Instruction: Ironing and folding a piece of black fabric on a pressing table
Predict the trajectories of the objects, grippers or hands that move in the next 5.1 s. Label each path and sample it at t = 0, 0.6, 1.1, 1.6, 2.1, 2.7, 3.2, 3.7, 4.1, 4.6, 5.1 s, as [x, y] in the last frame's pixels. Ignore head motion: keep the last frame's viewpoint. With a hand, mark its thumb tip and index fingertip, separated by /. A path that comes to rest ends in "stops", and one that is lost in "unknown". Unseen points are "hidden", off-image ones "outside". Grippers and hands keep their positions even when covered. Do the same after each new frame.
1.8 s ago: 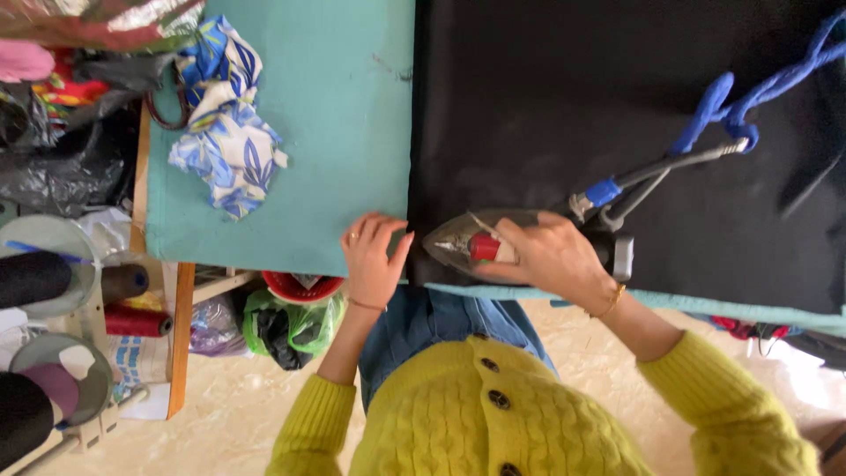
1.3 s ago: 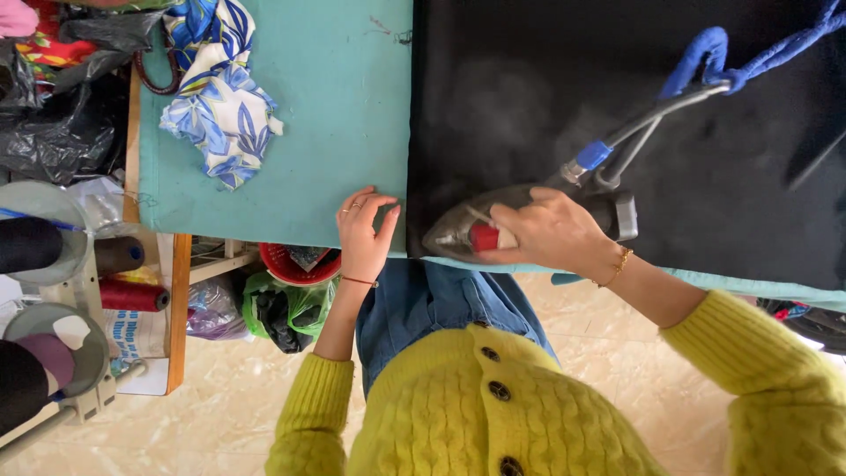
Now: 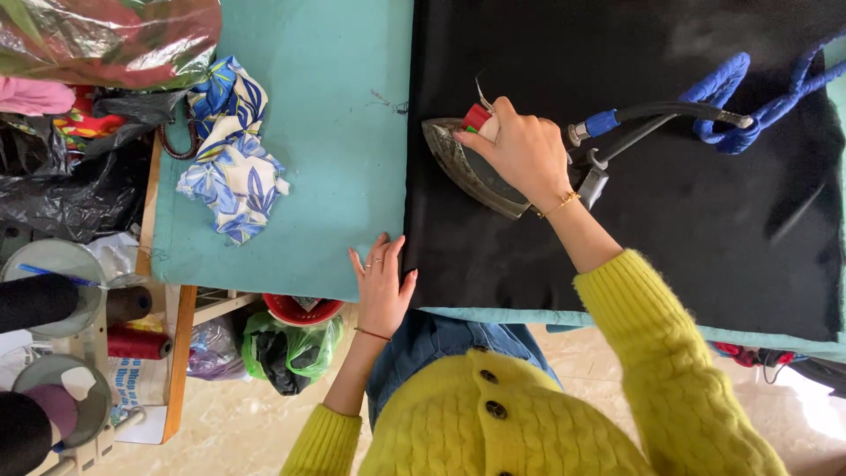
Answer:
steam iron with blue hose: [494, 167] [487, 228] [485, 225] [479, 180] [479, 185] [505, 237] [490, 112] [490, 92] [489, 92] [490, 146] [498, 166]
left hand: [415, 273]/[403, 238] [415, 267]/[402, 234] [428, 265]/[434, 236] [425, 269]/[440, 250] [447, 270]/[452, 261] [463, 308]/[462, 290] [466, 303]/[458, 289] [479, 282]/[482, 259] [479, 254]/[480, 207] [469, 263]/[472, 226] [452, 274]/[468, 232]
right hand: [459, 140]/[497, 126] [453, 217]/[493, 209] [456, 215]/[490, 203] [447, 156]/[487, 149] [451, 161]/[487, 152] [479, 231]/[517, 223] [461, 69]/[501, 73] [459, 50]/[500, 55] [457, 53]/[500, 55] [462, 120]/[499, 124] [476, 156]/[513, 145]

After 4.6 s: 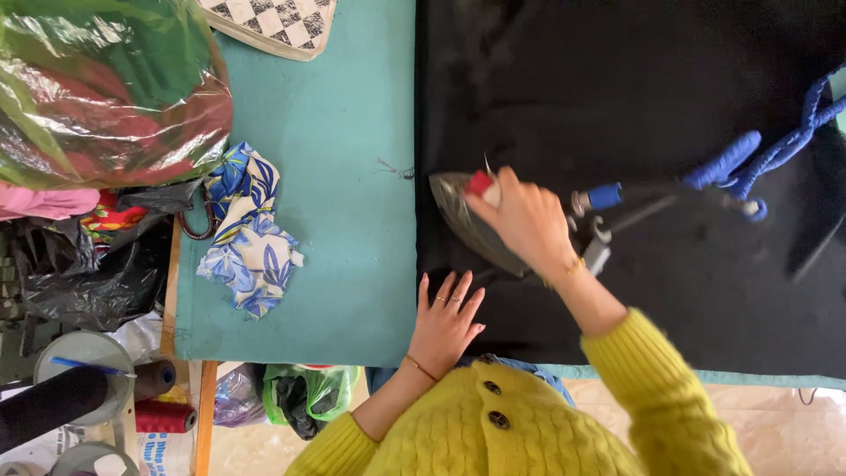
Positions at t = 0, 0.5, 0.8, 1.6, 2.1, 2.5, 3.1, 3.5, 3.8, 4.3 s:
steam iron with blue hose: [497, 222] [506, 239] [502, 168] [510, 177] [606, 311] [608, 292] [596, 219] [599, 221] [600, 223] [621, 269]
left hand: [483, 325]/[483, 290] [467, 334]/[480, 294] [470, 340]/[491, 301] [502, 380]/[506, 347] [515, 361]/[512, 343] [514, 349]/[512, 337] [512, 347]/[515, 335] [535, 359]/[530, 354] [547, 366]/[551, 347] [541, 374]/[535, 357]
right hand: [468, 200]/[504, 198] [484, 231]/[519, 217] [476, 138]/[514, 134] [479, 146]/[510, 136] [586, 322]/[606, 296] [585, 299]/[616, 281] [576, 212]/[606, 191] [579, 216]/[610, 191] [576, 214]/[606, 191] [596, 256]/[624, 242]

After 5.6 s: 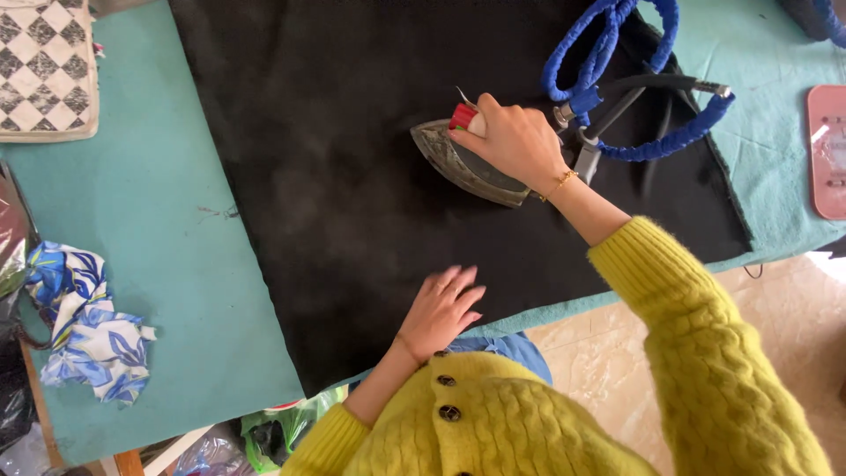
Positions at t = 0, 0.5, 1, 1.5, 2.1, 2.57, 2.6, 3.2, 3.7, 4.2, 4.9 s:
steam iron with blue hose: [481, 160] [484, 164] [520, 246] [513, 186] [471, 65] [470, 61] [470, 62] [526, 196] [518, 176] [465, 64] [462, 49]
left hand: [479, 313]/[482, 289] [503, 327]/[508, 276] [494, 335]/[498, 296] [512, 273]/[521, 243] [504, 286]/[505, 229] [501, 282]/[502, 235] [500, 282]/[502, 238] [505, 295]/[497, 284] [499, 296]/[499, 274] [498, 297]/[497, 271] [477, 258]/[457, 212]
right hand: [451, 140]/[487, 122] [450, 138]/[485, 124] [495, 237]/[532, 223] [487, 170]/[524, 152] [432, 10]/[472, 14] [430, 12]/[468, 16] [429, 11]/[467, 17] [503, 187]/[535, 176] [497, 165]/[529, 149] [430, 9]/[468, 15] outside

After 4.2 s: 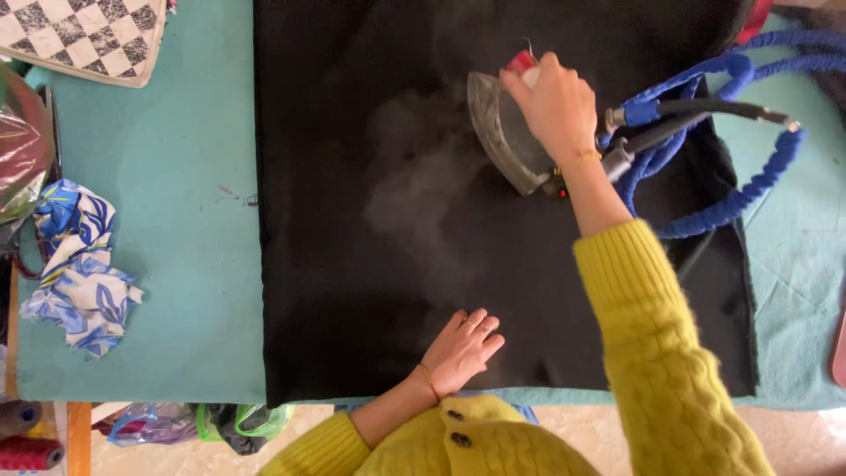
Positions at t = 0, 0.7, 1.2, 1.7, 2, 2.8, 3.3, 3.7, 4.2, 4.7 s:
steam iron with blue hose: [522, 132] [523, 117] [518, 172] [473, 276] [452, 193] [439, 114] [434, 110] [435, 108] [441, 103] [440, 93]
left hand: [484, 366]/[491, 342] [475, 323]/[468, 274] [430, 308]/[406, 272] [362, 309]/[330, 276] [355, 312]/[323, 277] [268, 114]/[238, 96] [296, 43]/[276, 46] [269, 40]/[259, 53] [303, 52]/[292, 14] [299, 154]/[284, 119]
right hand: [504, 71]/[540, 86] [501, 57]/[543, 69] [492, 129]/[533, 124] [449, 256]/[490, 250] [428, 147]/[470, 150] [416, 50]/[461, 66] [413, 52]/[459, 66] [414, 55]/[459, 66] [418, 48]/[462, 58] [411, 41]/[454, 43]

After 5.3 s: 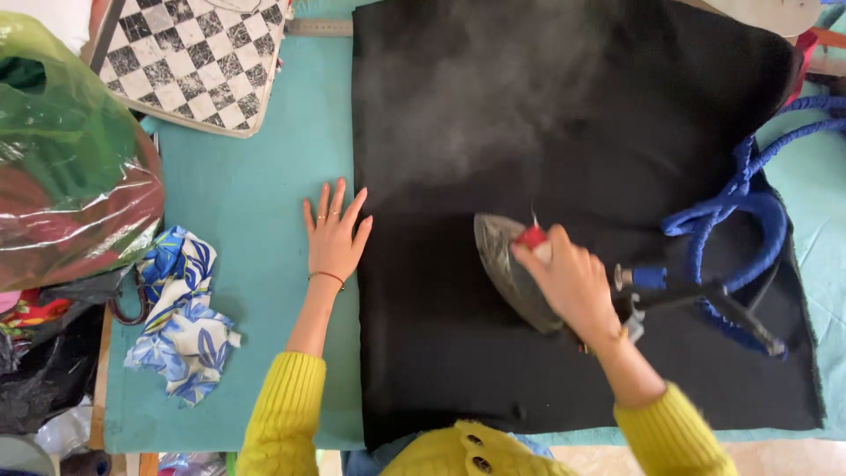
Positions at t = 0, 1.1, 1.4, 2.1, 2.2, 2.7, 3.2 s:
steam iron with blue hose: [535, 272] [492, 175] [490, 177] [493, 150] [493, 161] [498, 292] [457, 212]
right hand: [514, 254]/[546, 254] [467, 138]/[503, 135] [468, 135]/[504, 130] [467, 97]/[501, 112] [467, 112]/[502, 118] [475, 286]/[504, 265] [430, 180]/[462, 174]

